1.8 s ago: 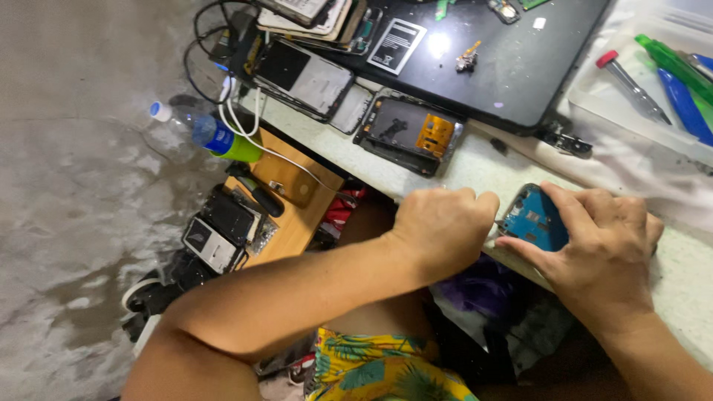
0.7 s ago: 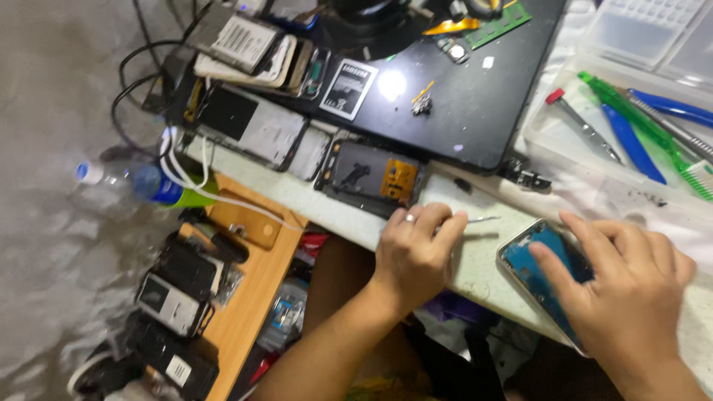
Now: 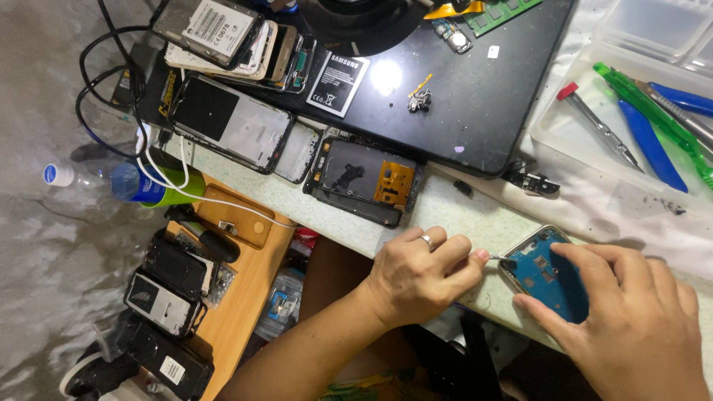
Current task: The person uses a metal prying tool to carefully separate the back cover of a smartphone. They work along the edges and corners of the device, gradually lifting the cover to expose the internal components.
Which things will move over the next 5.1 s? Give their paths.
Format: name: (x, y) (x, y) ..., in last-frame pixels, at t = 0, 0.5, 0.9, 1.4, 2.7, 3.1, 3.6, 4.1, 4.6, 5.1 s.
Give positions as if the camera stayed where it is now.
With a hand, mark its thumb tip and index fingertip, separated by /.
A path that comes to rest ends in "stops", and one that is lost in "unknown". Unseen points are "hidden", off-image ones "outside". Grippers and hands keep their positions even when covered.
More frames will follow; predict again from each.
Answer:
opened smartphone with blue circuit board: (548, 278) (551, 280) (554, 282) (586, 305) (576, 278) (577, 281) (567, 276) stops
thin metal prying tool: (492, 258) (490, 255) (484, 248) (470, 285) (512, 266) (525, 266) (510, 259) (505, 249) (503, 250) (510, 247)
left hand: (472, 266)/(477, 259) (466, 263)/(480, 249) (455, 260)/(473, 244) (448, 292)/(461, 281) (488, 280)/(487, 268) (507, 284)/(493, 286) (487, 260)/(497, 251) (484, 271)/(486, 249) (487, 265)/(489, 252) (490, 265)/(494, 254)
right hand: (526, 300)/(565, 249) (529, 300)/(565, 249) (533, 301)/(573, 251) (593, 340)/(614, 286) (548, 302)/(598, 241) (545, 302)/(597, 242) (544, 302)/(591, 247) (534, 287)/(594, 253) (530, 286)/(602, 257) (528, 286)/(608, 258)

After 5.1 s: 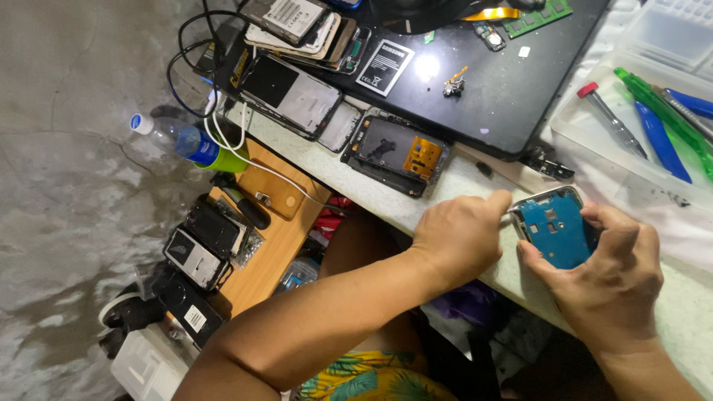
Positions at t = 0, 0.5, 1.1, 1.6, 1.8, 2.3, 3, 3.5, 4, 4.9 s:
opened smartphone with blue circuit board: (557, 231) (556, 232) (553, 229) (557, 229) (557, 229) (560, 228) (564, 229) (560, 233) (549, 238) (500, 263)
thin metal prying tool: (511, 211) (508, 213) (507, 210) (521, 207) (511, 208) (513, 206) (512, 208) (512, 209) (502, 220) (450, 257)
left hand: (492, 225)/(496, 217) (494, 224)/(497, 217) (494, 221)/(496, 210) (510, 209)/(499, 212) (501, 214)/(500, 207) (504, 212)/(503, 203) (514, 215)/(511, 205) (499, 223)/(499, 206) (483, 235)/(486, 226) (443, 264)/(440, 270)
right hand: (524, 247)/(594, 214) (525, 248)/(599, 214) (525, 243)/(599, 201) (526, 239)/(603, 204) (527, 241)/(605, 204) (526, 240)/(606, 204) (527, 243)/(607, 207) (528, 246)/(608, 211) (518, 250)/(598, 209) (482, 277)/(529, 233)

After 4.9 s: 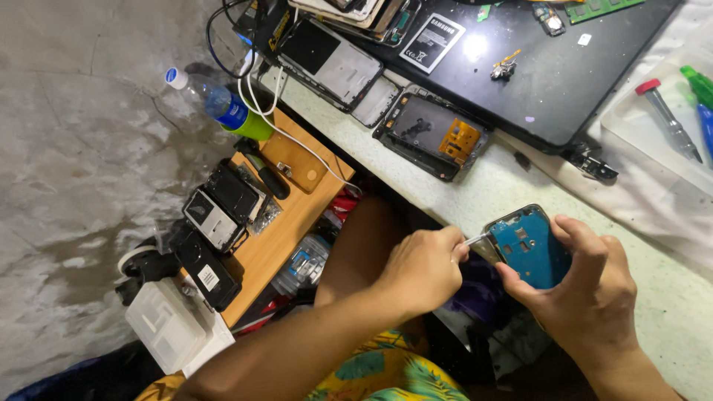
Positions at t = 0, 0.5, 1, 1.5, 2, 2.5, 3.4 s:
opened smartphone with blue circuit board: (528, 250) (531, 249) (525, 249) (529, 242) (536, 240) (566, 237) (710, 225)
thin metal prying tool: (472, 241) (479, 237) (479, 246) (479, 237) (484, 231) (510, 226) (678, 236)
left hand: (465, 247)/(460, 253) (465, 253)/(458, 256) (478, 244)/(475, 254) (474, 239)/(469, 248) (478, 242)/(471, 242) (494, 241)/(486, 244) (626, 259)/(601, 257)
right hand: (505, 264)/(567, 221) (506, 262)/(569, 220) (501, 264)/(562, 217) (504, 255)/(572, 209) (519, 257)/(564, 202) (539, 260)/(614, 201) (688, 259)/outside

